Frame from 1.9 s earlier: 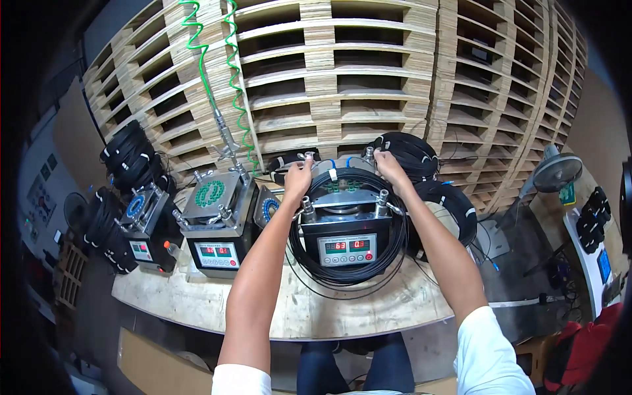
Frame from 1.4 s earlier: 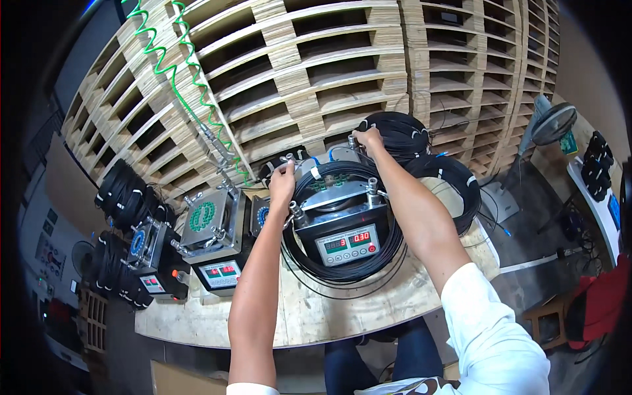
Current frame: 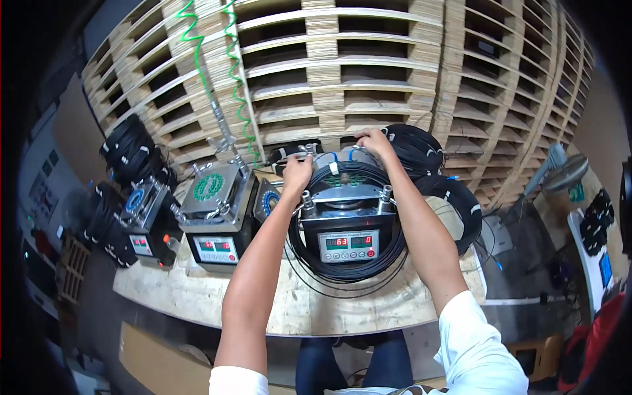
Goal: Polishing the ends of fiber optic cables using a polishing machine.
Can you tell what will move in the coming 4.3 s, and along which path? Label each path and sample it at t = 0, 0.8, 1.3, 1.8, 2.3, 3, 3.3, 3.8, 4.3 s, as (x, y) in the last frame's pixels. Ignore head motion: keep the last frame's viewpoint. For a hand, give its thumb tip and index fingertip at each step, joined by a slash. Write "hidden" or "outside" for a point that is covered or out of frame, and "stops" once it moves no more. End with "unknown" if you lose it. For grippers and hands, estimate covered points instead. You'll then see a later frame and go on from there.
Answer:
left hand: (310, 155)/(298, 156) (306, 140)/(310, 144) (301, 140)/(304, 145) (312, 137)/(314, 142) (305, 135)/(314, 141) (293, 204)/(287, 194) (288, 204)/(286, 200) (327, 210)/(309, 204) (332, 205)/(297, 180)
right hand: (362, 141)/(355, 134) (377, 148)/(377, 140) (373, 149)/(372, 140) (380, 150)/(381, 141) (376, 150)/(377, 140) (378, 150)/(378, 141) (379, 150)/(378, 140) (377, 150)/(376, 141) (395, 154)/(398, 154)

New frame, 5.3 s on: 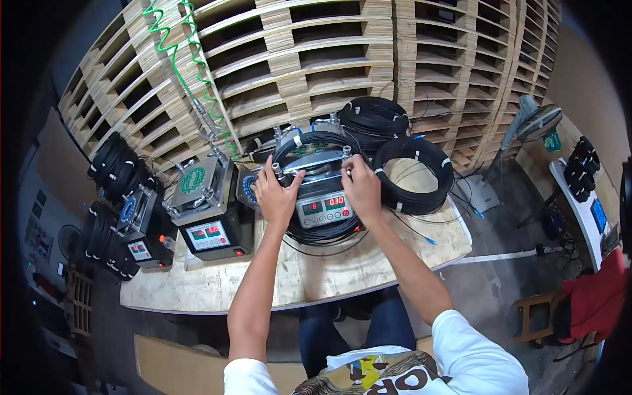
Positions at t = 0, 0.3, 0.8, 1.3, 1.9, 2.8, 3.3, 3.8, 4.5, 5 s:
coiled black fiber optic cable: (320, 190) (320, 190) (334, 187) (330, 189) (315, 192) (320, 190) (319, 188) (319, 187) (318, 190) (323, 187)
left hand: (306, 172)/(272, 157) (310, 173)/(275, 158) (310, 173)/(275, 158) (309, 173)/(275, 158) (298, 131)/(296, 126) (293, 126)/(292, 128) (280, 122)/(289, 129) (280, 124)/(289, 130) (264, 134)/(268, 127) (308, 153)/(288, 142)
right hand: (347, 169)/(352, 165) (329, 163)/(332, 160) (326, 129)/(322, 123) (322, 125)/(323, 124) (325, 123)/(330, 120) (327, 121)/(332, 118) (334, 116)/(335, 115) (346, 113)/(344, 116) (345, 117)/(339, 112) (325, 136)/(334, 130)

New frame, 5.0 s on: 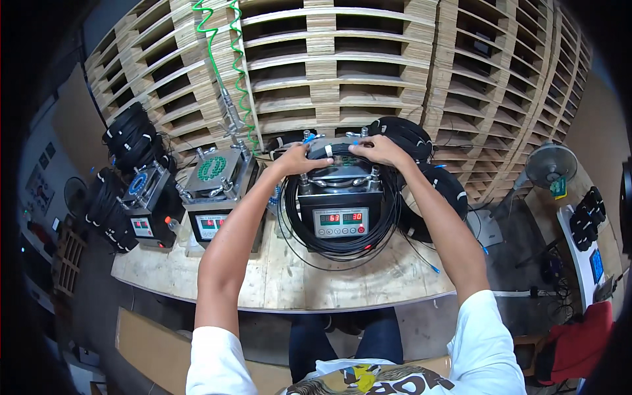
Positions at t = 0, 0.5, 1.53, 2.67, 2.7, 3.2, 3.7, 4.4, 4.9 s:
coiled black fiber optic cable: (342, 200) (333, 189) (338, 305) (338, 301) stops
square metal fixture plate with green holders: (339, 161) (339, 161) (339, 161) (339, 161) (339, 161) (339, 161) (328, 138) (304, 126) (300, 126)
left hand: (331, 164)/(311, 148) (314, 146)/(306, 143) (323, 272)/(316, 261) (326, 265)/(313, 257) (325, 268)/(313, 257) (295, 169)/(293, 172) (313, 155)/(310, 142) (296, 154)/(296, 158) (295, 162)/(299, 159)
right hand: (350, 150)/(358, 145) (363, 149)/(362, 136) (361, 270)/(366, 262) (360, 268)/(377, 261) (361, 269)/(377, 260) (388, 173)/(387, 182) (360, 126)/(362, 135) (305, 103)/(313, 111) (299, 99)/(308, 101)

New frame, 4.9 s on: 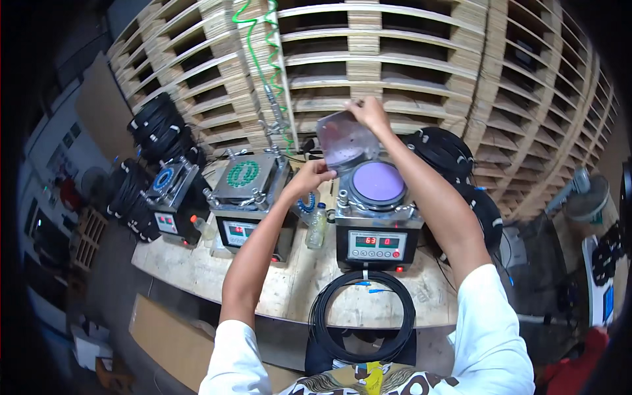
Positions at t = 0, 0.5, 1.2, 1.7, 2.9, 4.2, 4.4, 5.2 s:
square metal fixture plate with green holders: (347, 138) (345, 141) (345, 166) (345, 166) (345, 139) stops
metal spray gun on green hose: (275, 117) (257, 118) (325, 155) (410, 197) (363, 141) (473, 216) (479, 220) (421, 201)
round purple polishing pad: (378, 182) (378, 182) (378, 182) (378, 182) (378, 182) (388, 179) (387, 167) (351, 152)
left hand: (336, 173)/(340, 170) (277, 108)/(274, 98) (335, 99)/(344, 92) (300, 157)/(305, 147) (341, 167)/(335, 163) (387, 198)/(402, 191) (380, 186)/(396, 174) (345, 153)/(342, 140)
right hand: (346, 104)/(354, 107) (358, 108)/(355, 107) (320, 133)/(314, 126) (397, 180)/(387, 170) (370, 125)/(368, 112) (438, 189)/(441, 166) (431, 189)/(434, 167) (401, 171)/(404, 155)

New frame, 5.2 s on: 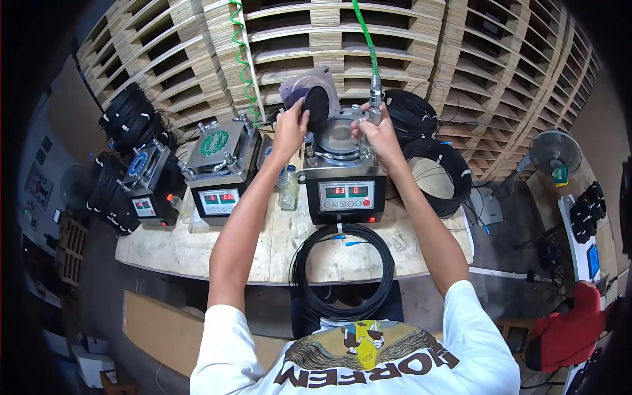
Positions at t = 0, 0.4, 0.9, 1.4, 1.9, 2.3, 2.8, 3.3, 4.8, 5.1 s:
metal spray gun on green hose: (372, 116) (371, 83) (398, 88) (372, 87) (285, 70) (237, 74) (237, 90) stops
round purple polishing pad: (315, 109) (317, 109) (344, 132) stops
clear plastic bottle with blue cap: (288, 190) (288, 190) (288, 190) (288, 190) (288, 190) (288, 190) (288, 190) (290, 189) (357, 127) (334, 116)
left hand: (310, 111)/(306, 100) (315, 113)/(311, 99) (340, 149)/(350, 138) (348, 115)/(348, 110) (285, 33)/(290, 36) (245, 46)/(243, 49) (270, 101)/(271, 99) (296, 199)/(285, 188) (302, 115)/(301, 111) (303, 115)/(301, 111)
right hand: (363, 120)/(365, 106) (361, 85)/(367, 71) (391, 84)/(391, 72) (370, 92)/(363, 84) (348, 124)/(347, 116) (372, 121)/(368, 117) (375, 117)/(370, 114) (371, 120)/(367, 117) (381, 131)/(371, 115) (359, 118)/(349, 105)

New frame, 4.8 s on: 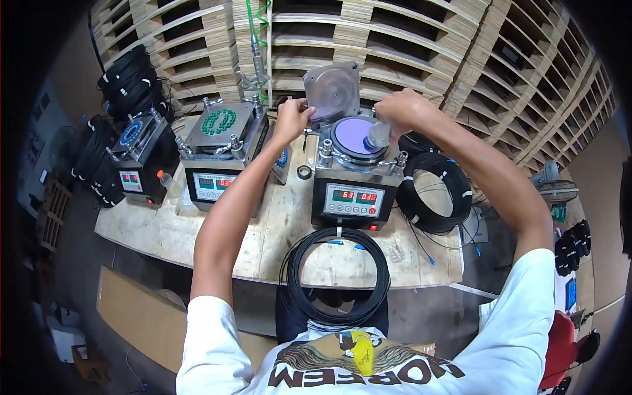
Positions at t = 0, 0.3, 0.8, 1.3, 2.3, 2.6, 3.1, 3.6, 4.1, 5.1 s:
square metal fixture plate with green holders: (332, 93) (332, 92) (330, 92) (333, 91) (332, 93) (332, 93) (332, 93) (335, 92) (380, 100) (362, 127)
clear plastic bottle with blue cap: (380, 133) (356, 117) (362, 128) (389, 120) (283, 150) (285, 195) (296, 196) stops
left hand: (316, 108)/(315, 104) (317, 108)/(316, 104) (315, 108)/(313, 105) (317, 110)/(314, 108) (299, 144)/(278, 130) (296, 190)/(280, 176) (310, 155)/(289, 135) (322, 114)/(322, 107) (338, 115)/(356, 91) (339, 125)/(334, 114)
right hand: (399, 141)/(391, 122) (378, 123)/(369, 107) (384, 134)/(376, 118) (389, 131)/(391, 115) (385, 126)/(388, 113) (388, 128)/(390, 115) (391, 132)/(391, 121) (384, 118)/(385, 110) (400, 100)/(394, 100) (384, 125)/(388, 120)

